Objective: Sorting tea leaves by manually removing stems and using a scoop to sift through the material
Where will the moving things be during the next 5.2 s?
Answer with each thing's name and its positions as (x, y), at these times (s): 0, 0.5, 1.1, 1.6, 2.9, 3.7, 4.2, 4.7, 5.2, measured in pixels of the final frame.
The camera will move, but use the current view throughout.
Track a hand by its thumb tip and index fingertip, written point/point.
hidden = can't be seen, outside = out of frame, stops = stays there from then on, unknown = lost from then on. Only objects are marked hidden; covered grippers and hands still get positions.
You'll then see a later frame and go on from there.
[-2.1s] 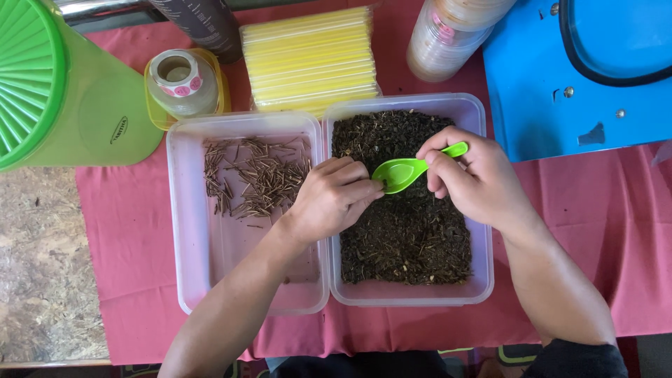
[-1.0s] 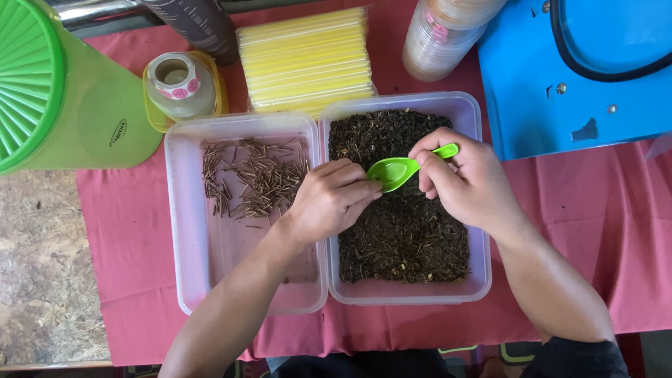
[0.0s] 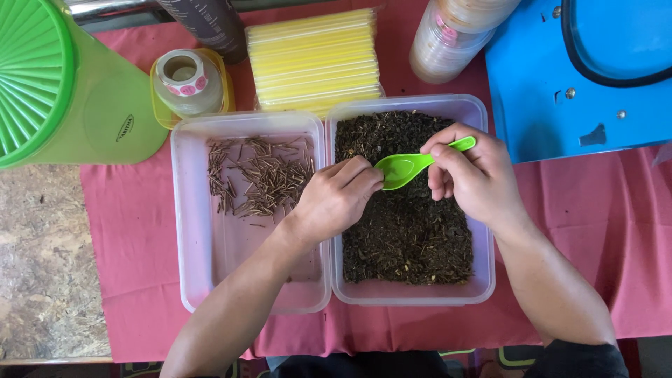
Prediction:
green plastic scoop: (416, 164) (420, 160) (400, 177) (400, 179) (387, 187) (374, 215) (390, 212) (416, 184) (454, 184)
left hand: (381, 179)/(379, 181) (373, 177)/(379, 178) (252, 176)/(255, 178) (274, 186)/(272, 185) (354, 148)/(363, 144) (356, 149)/(365, 146) (356, 150)/(366, 147) (359, 152)/(368, 148) (359, 157)/(367, 155)
right hand: (435, 149)/(425, 152) (443, 146)/(431, 148) (418, 171)/(406, 171) (413, 184)/(397, 172) (400, 201)/(379, 183) (379, 217)/(369, 214) (398, 197)/(397, 213) (424, 181)/(421, 187) (471, 175)/(475, 179)

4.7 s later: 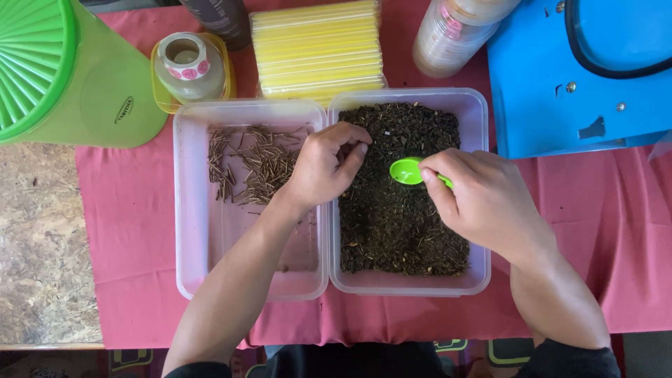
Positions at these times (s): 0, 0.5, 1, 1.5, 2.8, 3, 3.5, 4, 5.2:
green plastic scoop: (418, 173) (454, 176) (449, 161) (442, 201) (448, 185) (446, 187) (448, 198) hidden (449, 173)
left hand: (361, 141)/(371, 138) (362, 146)/(369, 145) (361, 145)/(370, 142) (361, 143)/(370, 141) (362, 147)/(371, 145) (362, 148)/(371, 146) (362, 149)/(371, 146) (363, 155)/(370, 147) (361, 143)/(370, 140)
right hand: (427, 169)/(423, 176) (471, 167)/(475, 171) (470, 143)/(466, 157) (446, 177)/(447, 182) (464, 160)/(465, 171) (459, 158)/(462, 172) (457, 167)/(459, 180) (423, 188)/(426, 190) (463, 157)/(455, 166)

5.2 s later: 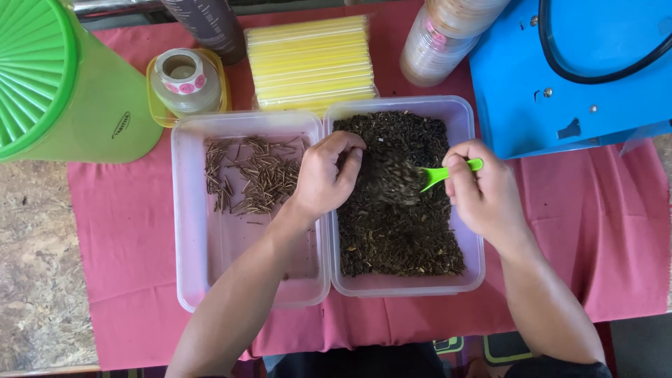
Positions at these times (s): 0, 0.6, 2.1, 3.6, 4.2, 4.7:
green plastic scoop: (441, 174) (440, 154) (430, 164) (446, 169) (432, 171) (432, 158)
left hand: (356, 149)/(365, 146) (357, 149)/(364, 145) (374, 172)/(370, 176) (362, 158)/(361, 171) (365, 162)/(363, 172) (366, 164)/(367, 172)
right hand: (454, 158)/(447, 167) (470, 151)/(460, 154) (463, 144)/(452, 157) (463, 152)/(462, 159) (445, 152)/(439, 159) (433, 157)/(434, 155)

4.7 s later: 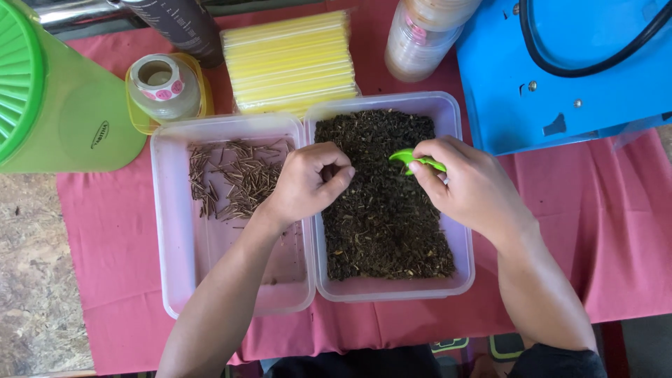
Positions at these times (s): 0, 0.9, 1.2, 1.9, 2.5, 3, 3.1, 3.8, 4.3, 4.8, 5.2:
green plastic scoop: (414, 160) (405, 191) (379, 209) (400, 216) (404, 190) (409, 173) (410, 172) (403, 176) (398, 177) stops
left hand: (348, 167)/(349, 175) (345, 154)/(342, 173) (347, 152)/(344, 169) (349, 153)/(342, 171) (347, 157)/(349, 173) (354, 171)/(349, 181) (354, 171)/(348, 182) (355, 177)/(346, 189) (357, 178)/(349, 190) (356, 183)/(352, 189) (365, 193)/(358, 193)
right hand: (414, 159)/(415, 157) (419, 177)/(416, 188) (387, 202)/(385, 209) (405, 190)/(414, 210) (415, 169)/(416, 183) (429, 155)/(424, 166) (431, 154)/(426, 165) (422, 159)/(416, 171) (413, 161)/(410, 173) stops

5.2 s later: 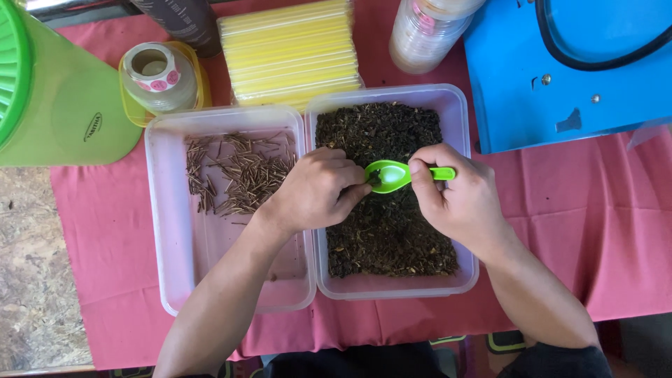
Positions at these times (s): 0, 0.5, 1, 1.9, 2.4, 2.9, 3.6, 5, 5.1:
green plastic scoop: (404, 175) (406, 172) (406, 170) (411, 165) (414, 161) (415, 162) (412, 166) (433, 156) (436, 154)
left hand: (369, 188)/(361, 188) (371, 191)/(366, 182) (376, 189)/(373, 182) (372, 181)/(374, 185) (369, 176)/(373, 174) (382, 184)/(385, 186) (371, 166)/(371, 165) (309, 180)/(298, 182) (338, 177)/(328, 178)
right hand: (418, 157)/(414, 171) (420, 154)/(418, 169) (421, 153)/(418, 166) (424, 145)/(421, 159) (428, 143)/(423, 155) (430, 143)/(424, 156) (429, 148)/(421, 158) (442, 145)/(445, 150) (447, 140)/(450, 146)

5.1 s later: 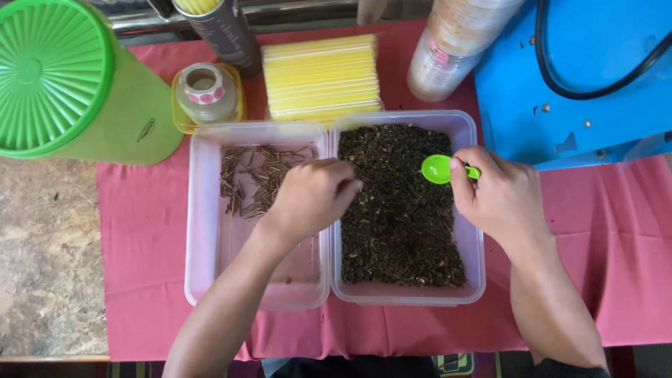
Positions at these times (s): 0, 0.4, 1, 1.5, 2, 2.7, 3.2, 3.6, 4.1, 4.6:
green plastic scoop: (446, 170) (434, 175) (429, 179) (432, 172) (426, 173) (418, 178) (421, 173) (426, 170) (431, 166) (415, 183)
left hand: (355, 187)/(347, 188) (376, 171)/(377, 167) (374, 169)/(379, 167) (377, 172)/(378, 171) (389, 184)/(381, 175) (386, 181)/(377, 179) (386, 178)/(378, 179) (380, 179)/(380, 174) (369, 166)/(370, 173) (378, 168)/(378, 170)
right hand: (457, 159)/(459, 164) (441, 167)/(443, 170) (443, 163)/(438, 172) (446, 157)/(442, 166) (441, 159)/(437, 169) (424, 167)/(422, 173) (434, 161)/(429, 171) (437, 159)/(434, 162) (436, 161)/(437, 164) (422, 179)/(421, 182)

